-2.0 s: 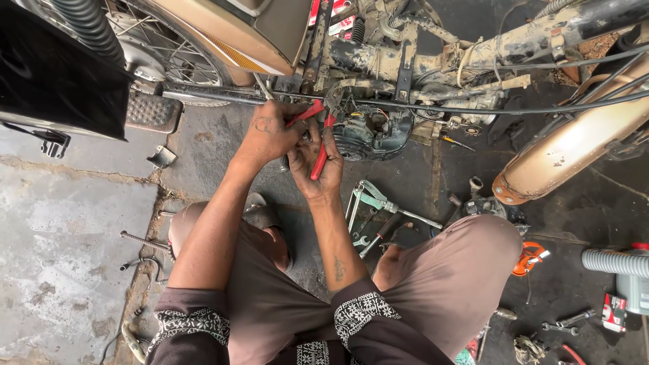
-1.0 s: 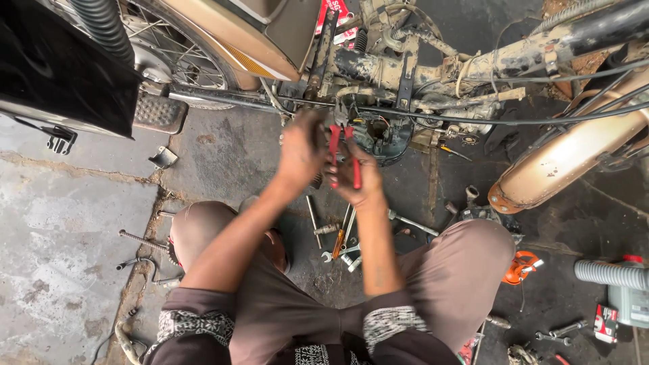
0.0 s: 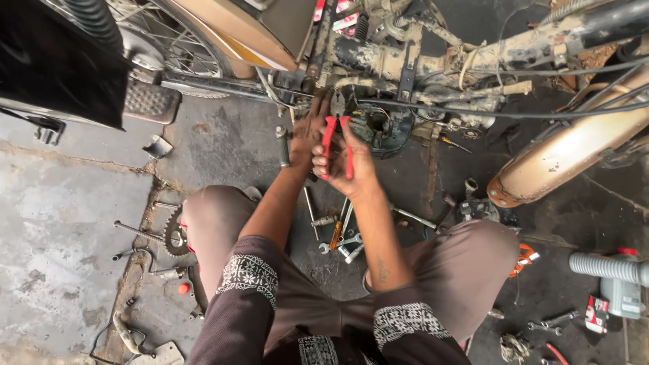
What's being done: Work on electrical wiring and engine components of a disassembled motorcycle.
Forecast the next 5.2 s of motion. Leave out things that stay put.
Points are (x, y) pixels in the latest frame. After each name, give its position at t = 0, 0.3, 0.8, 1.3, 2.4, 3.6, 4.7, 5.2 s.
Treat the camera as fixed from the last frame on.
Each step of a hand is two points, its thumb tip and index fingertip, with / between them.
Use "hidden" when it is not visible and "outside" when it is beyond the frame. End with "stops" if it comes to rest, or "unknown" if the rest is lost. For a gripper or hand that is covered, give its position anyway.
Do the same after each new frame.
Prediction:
red-handled combination pliers: (338, 132) (318, 125) (324, 129) (322, 124) (303, 108) (313, 121) (304, 108) (306, 97)
left hand: (329, 122)/(327, 96) (321, 125)/(296, 122) (310, 115)/(321, 105) (299, 114)/(308, 106) (285, 102)/(292, 102) (272, 131)/(300, 112) (290, 102)/(301, 105) (296, 90)/(302, 90)
right hand: (350, 120)/(324, 130) (333, 113)/(306, 123) (335, 117)/(309, 128) (329, 112)/(309, 117) (320, 97)/(310, 104) (320, 116)/(304, 116) (319, 98)/(310, 107) (321, 88)/(316, 95)

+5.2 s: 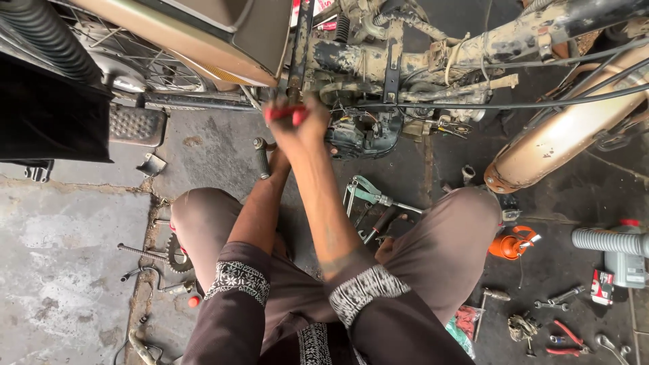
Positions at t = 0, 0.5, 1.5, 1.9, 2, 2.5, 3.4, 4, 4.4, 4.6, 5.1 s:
red-handled combination pliers: (290, 113) (350, 164) (347, 225) stops
black-sleeved wire lead with connector: hidden hidden (354, 94) (342, 98) (344, 97) (348, 100) (366, 99) (367, 78) (357, 79) (356, 76) (347, 104)
long black control cable: (458, 106) (458, 106) (460, 121) (452, 123) (455, 121) (456, 123) (467, 121) (465, 107) stops
left hand: (279, 99)/(286, 98) (333, 133)/(324, 90) (342, 141)/(327, 103) (340, 142)/(327, 111) (340, 143)/(326, 111) (340, 141)/(327, 96) (344, 126)/(331, 95) (338, 57)/(343, 48) (339, 61)/(352, 54) (342, 69)/(352, 59) (345, 42)/(347, 33)
right hand: (305, 99)/(300, 107) (350, 178)/(331, 158) (355, 88)/(353, 81) (347, 92)/(359, 83) (343, 91)/(358, 85) (351, 84)/(350, 83) (372, 98)/(373, 81) (364, 82)/(375, 64) (353, 76)/(362, 67) (353, 75)/(364, 75) (342, 93)/(349, 93)

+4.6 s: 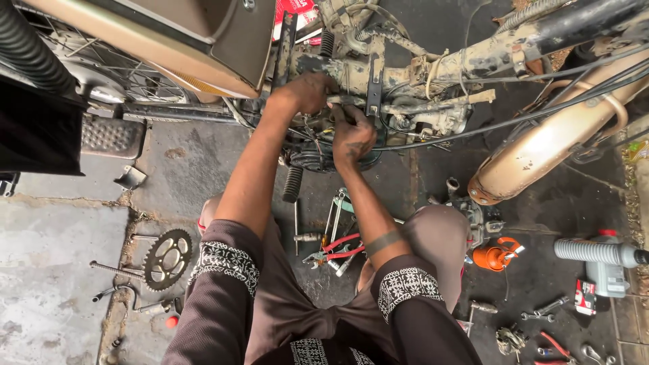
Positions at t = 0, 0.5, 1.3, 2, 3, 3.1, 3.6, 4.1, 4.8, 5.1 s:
black-sleeved wire lead with connector: (337, 106) (327, 134) (376, 111) (375, 121) (370, 114) (368, 118) (362, 73) (367, 71) (350, 98) (360, 128)
left hand: (324, 98)/(334, 87) (325, 73)/(327, 65) (324, 93)/(328, 76) (323, 91)/(328, 71) (268, 104)/(271, 95) (265, 109)/(266, 100) (300, 93)/(279, 83) (289, 116)/(279, 103) (325, 117)/(319, 107) (319, 111)/(330, 86)
right hand: (333, 105)/(344, 105) (322, 123)/(329, 123) (383, 118)/(382, 111) (383, 127)/(379, 122) (375, 127)/(379, 115) (372, 125)/(376, 110) (367, 68)/(366, 64) (369, 64)/(366, 60) (361, 107)/(358, 97) (367, 136)/(366, 127)

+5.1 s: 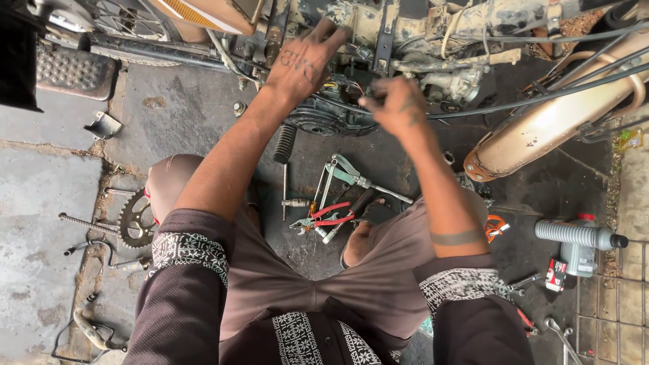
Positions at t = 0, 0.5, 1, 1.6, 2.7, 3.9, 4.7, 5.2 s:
black-sleeved wire lead with connector: (364, 92) (356, 71) (355, 63) (347, 46) (349, 33) hidden hidden hidden
left hand: (321, 68)/(337, 40) (323, 72)/(339, 31) (324, 75)/(340, 29) (319, 70)/(327, 43) (312, 63)/(312, 56) (222, 57)/(218, 47) (256, 53)/(257, 54) (251, 50)/(249, 52)
right hand: (370, 101)/(370, 91) (359, 72)/(362, 43) (358, 69)/(349, 40) (351, 53)/(345, 36) (358, 58)/(361, 37) (294, 151)/(277, 107) (306, 165)/(295, 146) (283, 147)/(290, 133)

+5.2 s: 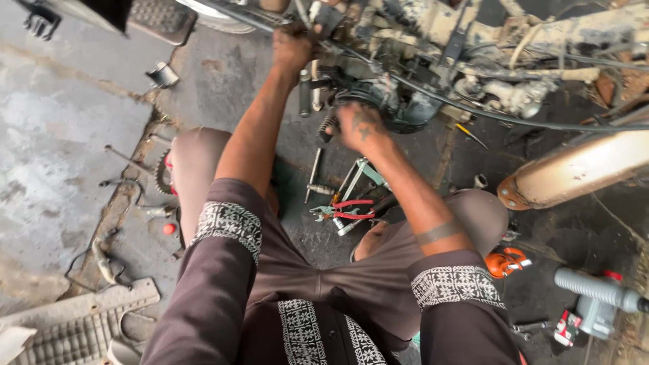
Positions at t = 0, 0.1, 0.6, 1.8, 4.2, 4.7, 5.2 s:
black-sleeved wire lead with connector: hidden hidden (407, 51) (401, 75) hidden hidden (439, 70)
left hand: (321, 24)/(318, 27) (321, 26)/(312, 27) (323, 30)/(296, 27) (325, 22)/(306, 28) unknown
right hand: (328, 126)/(338, 114) (334, 135)/(341, 123) (408, 61)/(412, 46) (392, 88)/(397, 79) unknown

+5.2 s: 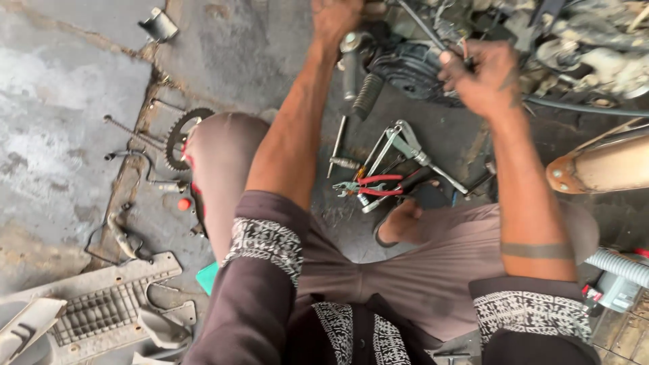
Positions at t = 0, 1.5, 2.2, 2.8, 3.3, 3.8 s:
black-sleeved wire lead with connector: (464, 53) (431, 80) (393, 82) (368, 69) (411, 62) (598, 63)
left hand: (353, 6)/(352, 7) outside outside/(338, 6) outside/(335, 12) outside outside
right hand: (444, 56)/(444, 58) (440, 82)/(435, 83) (385, 95)/(381, 84) (352, 96)/(389, 30) (405, 64)/(407, 45) (618, 44)/outside

